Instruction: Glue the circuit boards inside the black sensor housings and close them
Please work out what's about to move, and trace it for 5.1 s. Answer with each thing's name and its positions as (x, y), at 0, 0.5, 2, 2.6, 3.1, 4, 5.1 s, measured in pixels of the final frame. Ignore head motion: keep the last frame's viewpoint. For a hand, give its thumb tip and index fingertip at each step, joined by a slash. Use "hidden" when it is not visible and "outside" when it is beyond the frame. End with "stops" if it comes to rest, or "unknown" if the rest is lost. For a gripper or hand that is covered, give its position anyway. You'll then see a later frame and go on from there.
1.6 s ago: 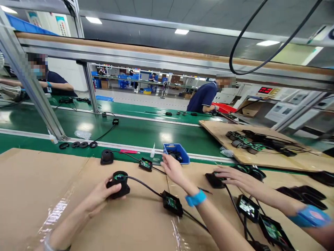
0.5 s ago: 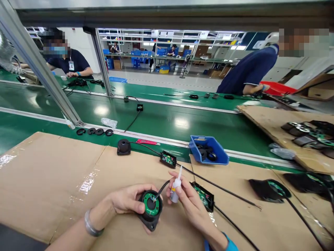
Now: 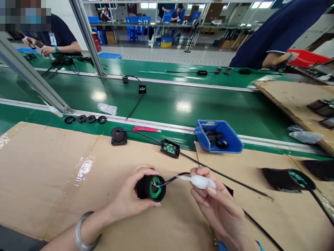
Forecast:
black sensor housing with cable and open control box: (151, 188) (152, 185) (154, 184) (162, 194) (161, 194) (152, 191) (154, 197)
small white glue bottle: (201, 182) (202, 182) (199, 199) (194, 212) (191, 211) (178, 128) (181, 135)
left hand: (161, 205)/(159, 177) (153, 189)/(156, 174) (154, 190)/(163, 173) (175, 219)/(167, 187) (174, 218)/(166, 187) (157, 207)/(159, 181) outside/(144, 231)
right hand: (208, 184)/(199, 176) (206, 181)/(195, 177) (197, 204)/(191, 191) (186, 210)/(186, 201) (184, 211)/(183, 200) (169, 125)/(172, 125) (152, 240)/outside

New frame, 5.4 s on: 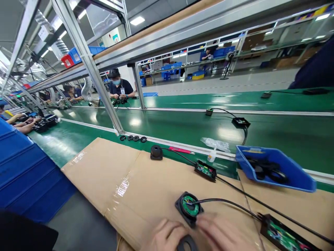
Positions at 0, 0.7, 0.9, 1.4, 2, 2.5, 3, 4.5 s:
black sensor housing with cable and open control box: (189, 208) (193, 207) (194, 208) (195, 216) (195, 219) (196, 220) (196, 220) (211, 208)
round black slotted cap: (187, 245) (183, 200) (186, 199) (188, 207) (189, 212) (195, 213) (196, 214) (213, 204)
left hand: outside/(190, 232) (184, 210)/(188, 201) (191, 207)/(193, 195) (189, 221)/(188, 205) (191, 224)/(191, 205) (198, 227)/(202, 221) (199, 226)/(202, 224) (217, 197)/(227, 193)

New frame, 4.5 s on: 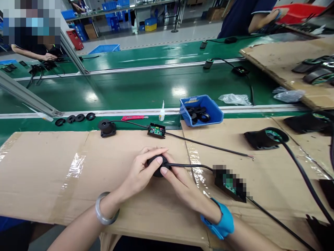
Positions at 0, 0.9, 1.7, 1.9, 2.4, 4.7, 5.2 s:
left hand: (161, 157)/(168, 149) (161, 157)/(167, 152) (163, 155)/(169, 152) (157, 148)/(168, 152) (161, 160)/(166, 151) unknown
right hand: (161, 167)/(155, 146) (159, 164)/(152, 148) (158, 166)/(151, 152) (159, 163)/(151, 155) (160, 164)/(156, 148) (184, 149)/(175, 143) unknown

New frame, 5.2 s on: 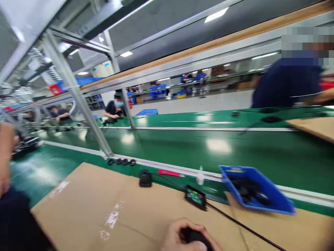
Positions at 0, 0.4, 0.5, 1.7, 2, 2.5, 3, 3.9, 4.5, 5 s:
black sensor housing with cable and open control box: (196, 241) (192, 238) (194, 244) (199, 245) (198, 248) (197, 246) (196, 243) (153, 211) (141, 190) (141, 190)
round black slotted cap: (197, 239) (193, 237) (193, 237) (199, 241) (199, 246) (199, 245) (197, 242) (153, 207) (140, 186) (140, 186)
left hand: (202, 250)/(196, 228) outside/(200, 233) (208, 248)/(201, 234) (208, 243)/(201, 231) (208, 247)/(201, 239) outside/(199, 244) outside/(203, 240) (153, 218)/(154, 201) (194, 226)/(210, 214) outside/(277, 231)

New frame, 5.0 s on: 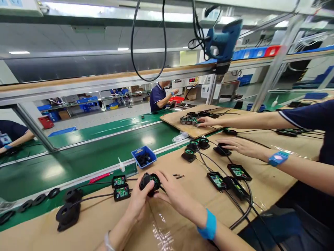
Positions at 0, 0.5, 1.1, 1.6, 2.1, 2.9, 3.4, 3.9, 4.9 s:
small white glue bottle: (122, 166) (122, 166) (121, 168) (124, 194) (125, 193) (129, 189) (127, 198) (122, 199) (128, 190)
black sensor housing with cable and grey-backed control box: (150, 183) (111, 211) (110, 224) (113, 219) (120, 234) (112, 216) (112, 216) (113, 216) (115, 219)
left hand: (153, 180)/(149, 173) (111, 204)/(112, 194) (105, 223)/(118, 214) (118, 224)/(115, 205) (122, 241)/(121, 216) (113, 217)/(111, 205) (112, 219)/(113, 207) (112, 220)/(115, 206) (117, 222)/(116, 203)
right hand: (159, 195)/(154, 175) (177, 236)/(169, 221) (116, 169)/(118, 166) (128, 194)/(127, 190) (131, 192)/(129, 192) (136, 190)/(134, 189) (131, 208)/(129, 197) (126, 210)/(124, 200) (135, 197)/(133, 191)

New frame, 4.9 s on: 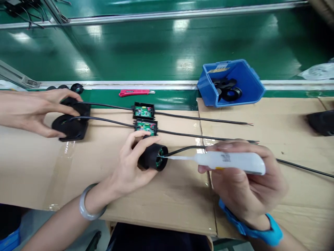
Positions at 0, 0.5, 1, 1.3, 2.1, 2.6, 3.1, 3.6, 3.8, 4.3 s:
small white glue bottle: (229, 162) (205, 193) (196, 192) (196, 196) (201, 93) (164, 84) stops
black sensor housing with cable and grey-backed control box: (154, 157) (162, 168) (162, 168) (162, 167) (149, 150) (147, 149) (146, 157) (148, 160) (148, 160) (150, 168)
round black slotted cap: hidden hidden hidden hidden hidden hidden hidden (149, 157) (136, 145) (139, 167)
left hand: (156, 161)/(161, 143) (177, 193)/(172, 159) (176, 191)/(171, 158) (178, 193)/(171, 159) (160, 163)/(152, 143) (154, 158)/(150, 142) (144, 145)/(143, 126) (151, 177)/(158, 128) (143, 155)/(146, 134) (142, 172)/(142, 156)
right hand: (220, 167)/(220, 154) (194, 199)/(196, 181) (186, 194)/(188, 174) (188, 198)/(183, 182) (179, 101)/(185, 92) (160, 82)/(164, 76) unknown

